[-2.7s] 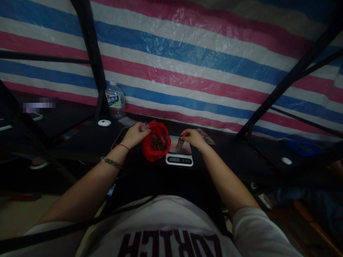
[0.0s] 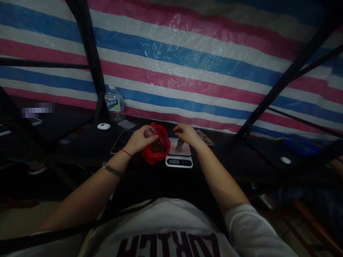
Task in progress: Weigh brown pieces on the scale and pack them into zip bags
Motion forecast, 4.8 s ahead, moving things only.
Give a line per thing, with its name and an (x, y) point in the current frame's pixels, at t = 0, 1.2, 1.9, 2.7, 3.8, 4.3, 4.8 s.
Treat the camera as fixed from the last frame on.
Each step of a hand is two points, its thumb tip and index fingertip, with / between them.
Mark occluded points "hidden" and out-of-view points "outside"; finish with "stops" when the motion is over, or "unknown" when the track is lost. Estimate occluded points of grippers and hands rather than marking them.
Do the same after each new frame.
right hand: (177, 134)/(172, 132) (184, 142)/(180, 139) (178, 134)/(175, 132) (187, 132)/(183, 132) (182, 140)/(180, 141) (184, 137)/(180, 137) (173, 141)/(172, 140)

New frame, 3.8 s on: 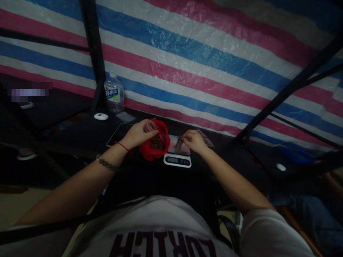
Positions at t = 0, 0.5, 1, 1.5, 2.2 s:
small clear zip bag: (150, 127) (149, 126) (149, 126) (149, 141) (145, 136)
left hand: (158, 132)/(154, 126) (158, 131)/(154, 126) (157, 131)/(154, 127) (150, 147)/(149, 144) (150, 143)/(147, 140)
right hand: (183, 139)/(181, 139) (185, 135)/(182, 135) (173, 138)/(172, 137) (159, 136)/(159, 136) (180, 144)/(184, 131)

